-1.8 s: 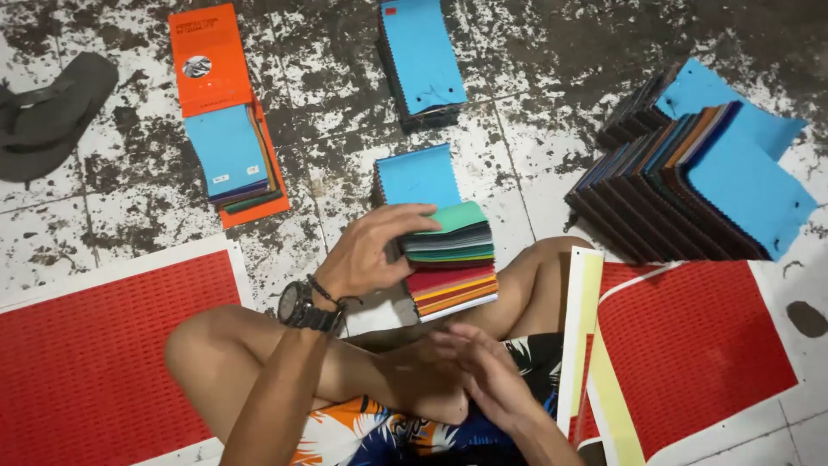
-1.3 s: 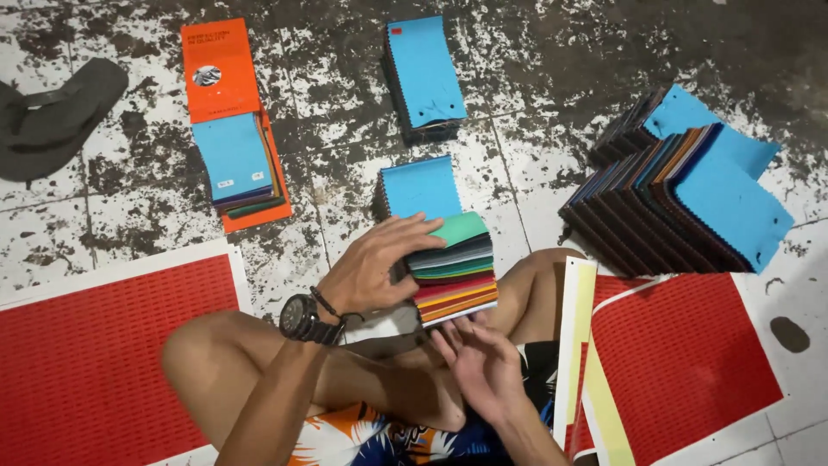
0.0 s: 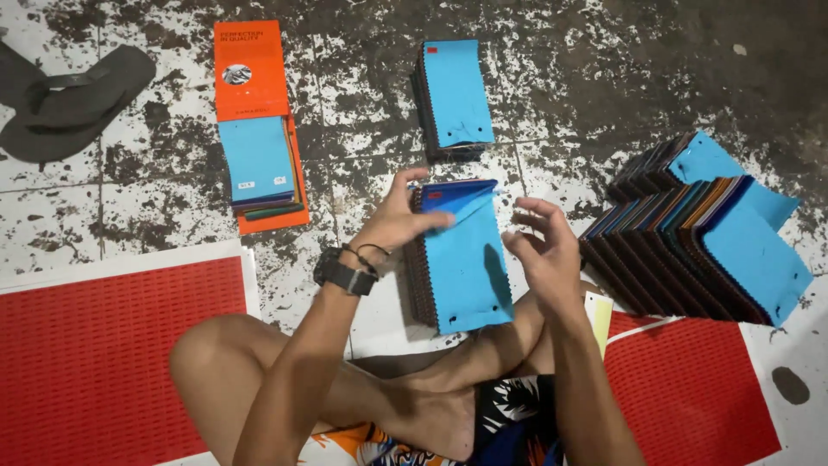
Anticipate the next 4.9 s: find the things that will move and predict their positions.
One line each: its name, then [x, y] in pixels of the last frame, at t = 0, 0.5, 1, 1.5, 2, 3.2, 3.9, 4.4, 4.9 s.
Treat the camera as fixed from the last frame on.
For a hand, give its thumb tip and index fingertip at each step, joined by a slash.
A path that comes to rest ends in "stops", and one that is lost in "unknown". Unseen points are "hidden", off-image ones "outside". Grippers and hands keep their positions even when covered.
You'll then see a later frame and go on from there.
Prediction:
blue-topped fabric swatch booklet: [466, 259] [469, 260] [468, 260] [512, 272] [509, 113] [474, 91] stops
blue-topped fabric swatch booklet: [471, 225] [471, 225] [471, 225] [471, 225] [471, 225] [471, 225] [471, 225] [471, 225] [465, 256]
left hand: [452, 218]/[426, 174] [452, 200]/[425, 176] [472, 207]/[467, 180] [534, 270]/[579, 211] [538, 42]/outside [465, 55]/[464, 36] [451, 50]/[455, 40] [424, 48]/[410, 78] [435, 241]/[406, 219]
right hand: [504, 238]/[519, 200] [491, 201]/[513, 171] [475, 347]/[473, 347] [491, 340]/[536, 310] [513, 205]/[521, 229] [494, 133]/[498, 148] [488, 123]/[504, 109] [505, 98]/[508, 104] [484, 223]/[484, 197]

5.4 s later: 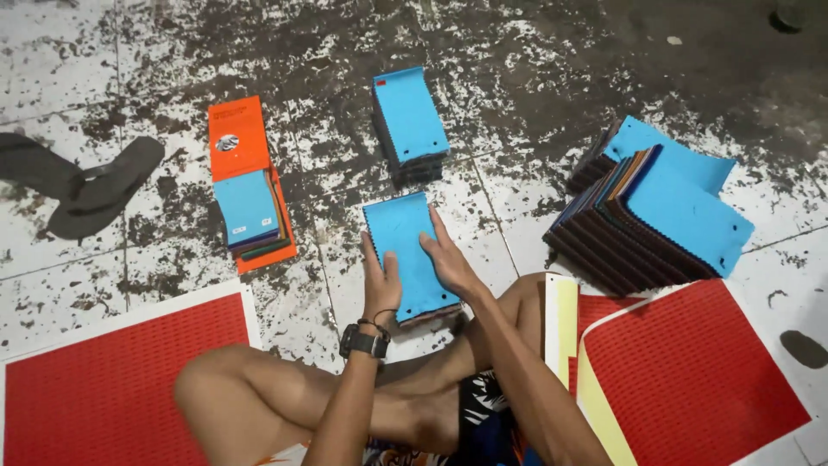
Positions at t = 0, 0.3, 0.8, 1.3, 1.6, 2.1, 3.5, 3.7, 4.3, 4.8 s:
red sticker sheet with yellow backing strip: [688, 373] [688, 373] [688, 373] [669, 396] [645, 397] [595, 399] [608, 417] [608, 416] [611, 407] [613, 406]
left hand: [389, 248]/[363, 232] [388, 251]/[363, 233] [375, 252]/[365, 236] [522, 346]/[525, 340] [553, 370]/[537, 321] [494, 342]/[491, 313] [563, 358]/[541, 328] [559, 356]/[546, 320] [545, 335]/[541, 303] [541, 335]/[537, 315]
right hand: [418, 231]/[429, 204] [418, 233]/[427, 204] [470, 245]/[480, 247] [581, 355]/[581, 347] [563, 349]/[585, 342] [536, 356]/[537, 324] [545, 317]/[565, 311] [545, 313]/[563, 310] [545, 303]/[552, 307] [565, 307]/[571, 302]

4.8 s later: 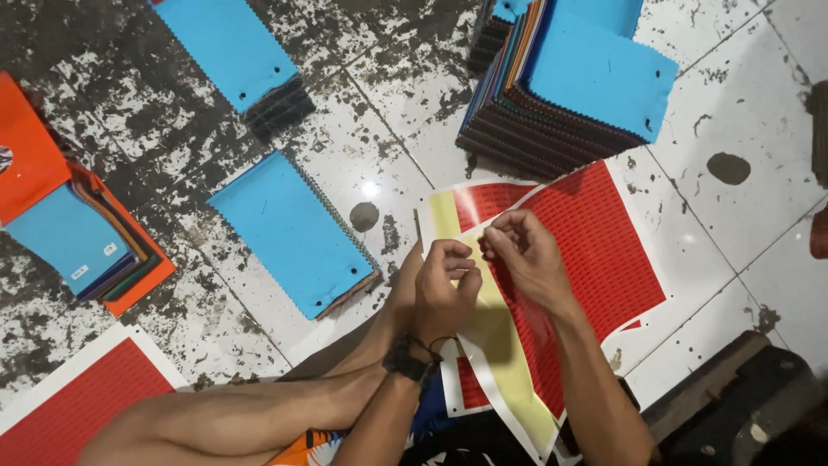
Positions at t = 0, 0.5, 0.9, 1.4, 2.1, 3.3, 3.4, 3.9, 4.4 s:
red sticker sheet with yellow backing strip: [565, 285] [545, 297] [541, 301] [544, 300] [533, 306] [546, 299] stops
left hand: [472, 272]/[462, 251] [490, 256]/[481, 246] [474, 256]/[460, 239] [476, 254]/[445, 229] [471, 266]/[446, 224] [479, 259]/[446, 227] [478, 257]/[446, 226] [480, 256]/[446, 226] [480, 275]/[440, 228]
right hand: [489, 233]/[495, 224] [505, 249]/[480, 221] [504, 239]/[500, 225] [477, 246]/[488, 240] [492, 254]/[479, 221] [479, 253]/[491, 245] [477, 252]/[490, 245] [478, 252]/[487, 246] [487, 257]/[490, 244]

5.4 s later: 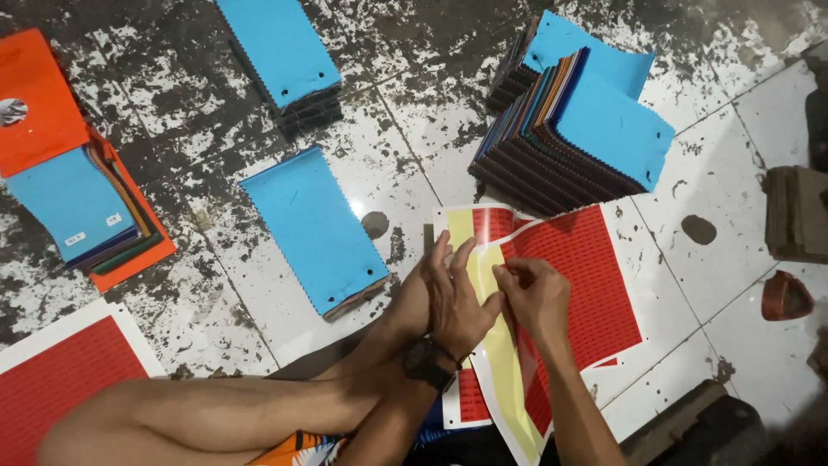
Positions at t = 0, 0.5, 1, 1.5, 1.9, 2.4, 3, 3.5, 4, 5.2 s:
red sticker sheet with yellow backing strip: [552, 320] [552, 320] [552, 321] [564, 318] [562, 316] [560, 316] [558, 316] [559, 317] [562, 318] [568, 291]
left hand: [497, 287]/[471, 238] [493, 281]/[479, 240] [490, 286]/[472, 249] [487, 277]/[457, 237] [486, 271]/[468, 239] [503, 307]/[503, 242] [503, 309]/[488, 242] [499, 302]/[497, 248] [463, 277]/[450, 236] [326, 270]/[330, 245]
right hand: [494, 271]/[508, 265] [497, 273]/[506, 267] [505, 281]/[502, 269] [492, 277]/[486, 255] [523, 280]/[521, 272] [499, 284]/[515, 272] [506, 280]/[513, 273] [507, 286]/[518, 283] [487, 281]/[492, 276] [346, 295]/[321, 295]

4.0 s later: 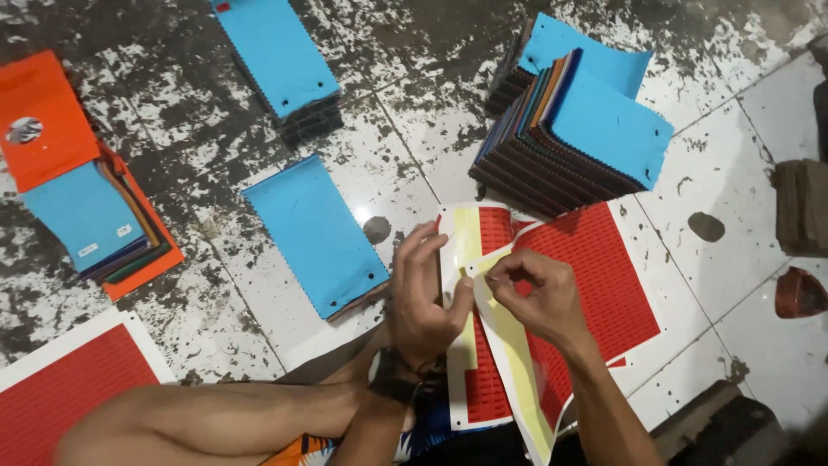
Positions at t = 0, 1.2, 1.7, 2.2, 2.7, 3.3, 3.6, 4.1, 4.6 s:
red sticker sheet with yellow backing strip: [565, 317] [570, 286] stops
small red sticker: hidden hidden hidden [238, 220] [259, 222] [269, 202] [261, 193] stops
left hand: [460, 277]/[446, 237] [324, 273]/[328, 248] [314, 276]/[310, 242] [191, 231]/[234, 214] [188, 212]/[254, 220] [220, 217]/[236, 204] [241, 229]/[249, 214] [245, 229]/[252, 206] [257, 228]/[258, 201]
right hand: [486, 281]/[491, 276] [342, 296]/[318, 296] [320, 278]/[275, 260] [317, 197]/[306, 181] [279, 221]/[272, 219] [272, 205]/[271, 204] [261, 191]/[264, 192] [269, 190]/[272, 190] [285, 189]/[290, 185]

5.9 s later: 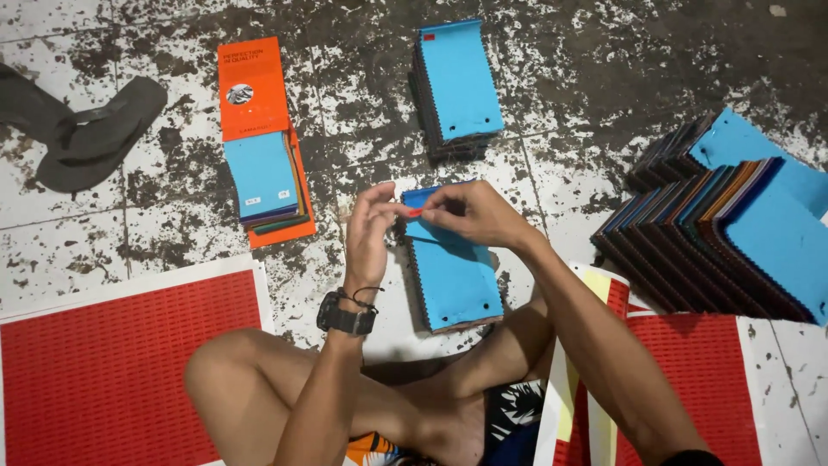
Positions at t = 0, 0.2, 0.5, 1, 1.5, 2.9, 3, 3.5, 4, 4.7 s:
left hand: [388, 210]/[394, 183] [388, 211]/[392, 187] [374, 219]/[393, 198] [383, 220]/[408, 208] [388, 225]/[406, 209] [378, 218]/[395, 203] [381, 224]/[398, 208] [385, 215]/[411, 205] [389, 220]/[407, 204] [386, 209]/[381, 181]
right hand: [425, 223]/[423, 219] [426, 218]/[424, 217] [423, 205]/[419, 208] [421, 206]/[424, 206] [429, 189]/[440, 195] [423, 207]/[422, 206] [422, 205]/[422, 203] [423, 204]/[425, 206] [434, 192]/[436, 191] [430, 226]/[425, 222]

